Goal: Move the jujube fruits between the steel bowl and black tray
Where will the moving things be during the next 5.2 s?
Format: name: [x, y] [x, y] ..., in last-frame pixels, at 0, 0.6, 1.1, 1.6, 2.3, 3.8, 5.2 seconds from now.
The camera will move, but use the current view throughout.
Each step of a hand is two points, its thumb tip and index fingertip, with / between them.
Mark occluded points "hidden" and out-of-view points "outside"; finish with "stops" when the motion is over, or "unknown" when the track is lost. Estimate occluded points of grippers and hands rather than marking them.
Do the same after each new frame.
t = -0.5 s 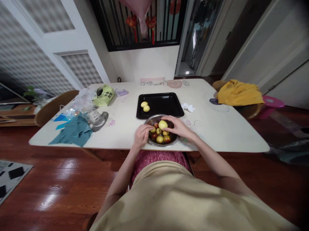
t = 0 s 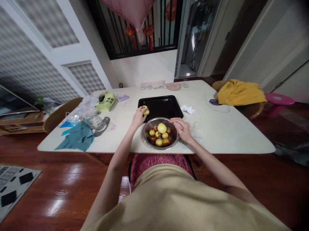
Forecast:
large yellow fruit: [146, 112] [145, 113] [153, 132] stops
large yellow fruit: [144, 107] [144, 107] [144, 107] [144, 107] [144, 107] [163, 137] [163, 136]
left hand: [146, 114]/[148, 110] [145, 117]/[147, 111] [155, 137]/[155, 128] [157, 138]/[155, 128] [148, 133]/[152, 129] stops
right hand: [174, 123]/[170, 125] [178, 122]/[171, 126] [176, 124]/[170, 127] [176, 124]/[170, 128] [152, 113]/[147, 109] [165, 140]/[159, 136] [180, 126]/[176, 127]

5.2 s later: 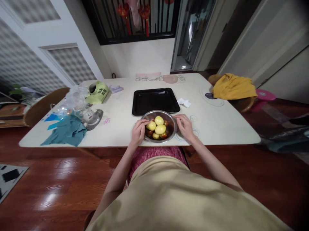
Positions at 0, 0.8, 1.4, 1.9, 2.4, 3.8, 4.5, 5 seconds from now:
steel bowl: [159, 126] [156, 116] [154, 97] [156, 95] [167, 93] [158, 132] stops
large yellow fruit: [159, 121] [156, 109] hidden hidden hidden [145, 103] stops
large yellow fruit: [151, 126] [147, 108] [145, 99] [139, 102] stops
large yellow fruit: [160, 129] [159, 120] [152, 102] [148, 103] [147, 109] stops
mottled yellow-brown jujube: hidden hidden hidden hidden hidden [159, 108] [160, 129] [160, 130]
left hand: [143, 126]/[150, 123] [164, 125]/[162, 109] [154, 108]/[150, 98] [152, 108]/[147, 98] [151, 108]/[147, 100] [140, 126]/[149, 127] stops
right hand: [177, 118]/[172, 119] [168, 113]/[168, 115] [159, 91]/[160, 94] [161, 88]/[162, 89] [171, 85]/[171, 83] [157, 111]/[157, 109] [162, 133]/[156, 132] [162, 133]/[156, 130]

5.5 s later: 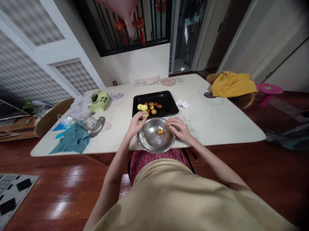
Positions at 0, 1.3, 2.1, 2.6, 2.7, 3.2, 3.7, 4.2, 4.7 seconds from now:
yellow-green jujube: [154, 112] [153, 131] [161, 141] stops
small mottled jujube: [159, 107] [159, 107] [159, 107] [159, 107] [159, 107] [161, 106] [154, 128] [154, 132] [154, 131]
left hand: [147, 117]/[149, 115] [152, 133]/[156, 130] [143, 129]/[145, 127] [144, 131]/[148, 130] [144, 131]/[148, 130] [144, 131]/[149, 130] [144, 131]/[149, 131] [144, 131]/[149, 131] [141, 125]/[144, 126]
right hand: [169, 127]/[165, 126] [171, 127]/[168, 130] [172, 127]/[168, 130] [164, 112]/[161, 109] [162, 110]/[160, 107] [160, 110]/[159, 106] [154, 132]/[152, 128] [155, 135]/[151, 135] [159, 129]/[157, 128]

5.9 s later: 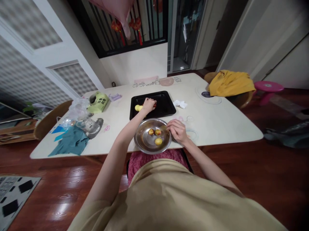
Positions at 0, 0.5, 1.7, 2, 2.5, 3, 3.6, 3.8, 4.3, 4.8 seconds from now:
dark red jujube: [155, 105] [146, 128] [148, 135] stops
yellow-brown jujube: hidden [149, 108] [149, 108] [150, 109] [153, 111] [153, 138] [151, 141] stops
speckled yellow jujube: [144, 106] [144, 106] [144, 106] [144, 106] [144, 106] [144, 106] [144, 106] [144, 106] [144, 106] [152, 106]
left hand: [154, 108]/[156, 105] [147, 131]/[148, 128] [137, 132]/[145, 133] [139, 134]/[148, 135] stops
right hand: [171, 128]/[166, 132] [169, 128]/[166, 133] [158, 112]/[155, 111] [152, 111]/[147, 109] [153, 114]/[149, 110] [154, 141]/[149, 139] [152, 146]/[147, 142] [151, 128]/[149, 126] [157, 104]/[152, 98] [157, 107]/[154, 104]

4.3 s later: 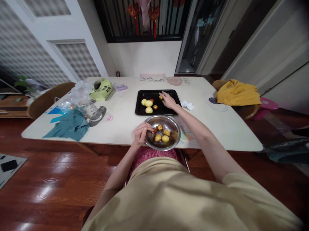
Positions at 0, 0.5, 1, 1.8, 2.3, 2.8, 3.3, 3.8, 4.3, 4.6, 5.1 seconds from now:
speckled yellow jujube: [161, 97] [164, 102] [161, 131] stops
brown-patched jujube: [155, 107] [155, 107] [155, 107] [155, 107] [155, 107] [157, 106] [153, 129] [152, 132] [152, 134] stops
left hand: [146, 130]/[154, 132] [146, 129]/[154, 132] [146, 129]/[154, 132] [148, 125]/[153, 129] [155, 109]/[158, 107] [155, 108]/[157, 106] [153, 132]/[156, 129] [150, 136]/[156, 129] [153, 137]/[156, 129] [154, 130]/[156, 131] [148, 127]/[153, 132]
right hand: [163, 102]/[159, 94] [164, 104]/[161, 101] [160, 134]/[155, 129] [165, 127]/[162, 128] [178, 123]/[174, 125] [179, 124]/[175, 125] [179, 124]/[175, 125] [179, 124]/[175, 125] [179, 124]/[175, 125] [169, 111]/[166, 110] [153, 104]/[149, 101]

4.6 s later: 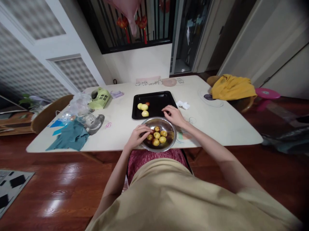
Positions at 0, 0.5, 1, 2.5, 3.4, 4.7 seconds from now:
large yellow fruit: [144, 107] [144, 107] [144, 107] [144, 107] [149, 117] [154, 130]
red jujube: [148, 104] [148, 104] [158, 110] [163, 130] stops
left hand: [150, 133]/[153, 134] [144, 130]/[151, 135] [144, 130]/[150, 135] [144, 109]/[144, 105] [150, 119]/[150, 112] [140, 126]/[144, 125]
right hand: [164, 112]/[161, 112] [150, 107]/[146, 105] [159, 113]/[155, 110] [170, 120]/[167, 122] [171, 121]/[168, 125] [152, 110]/[148, 107]

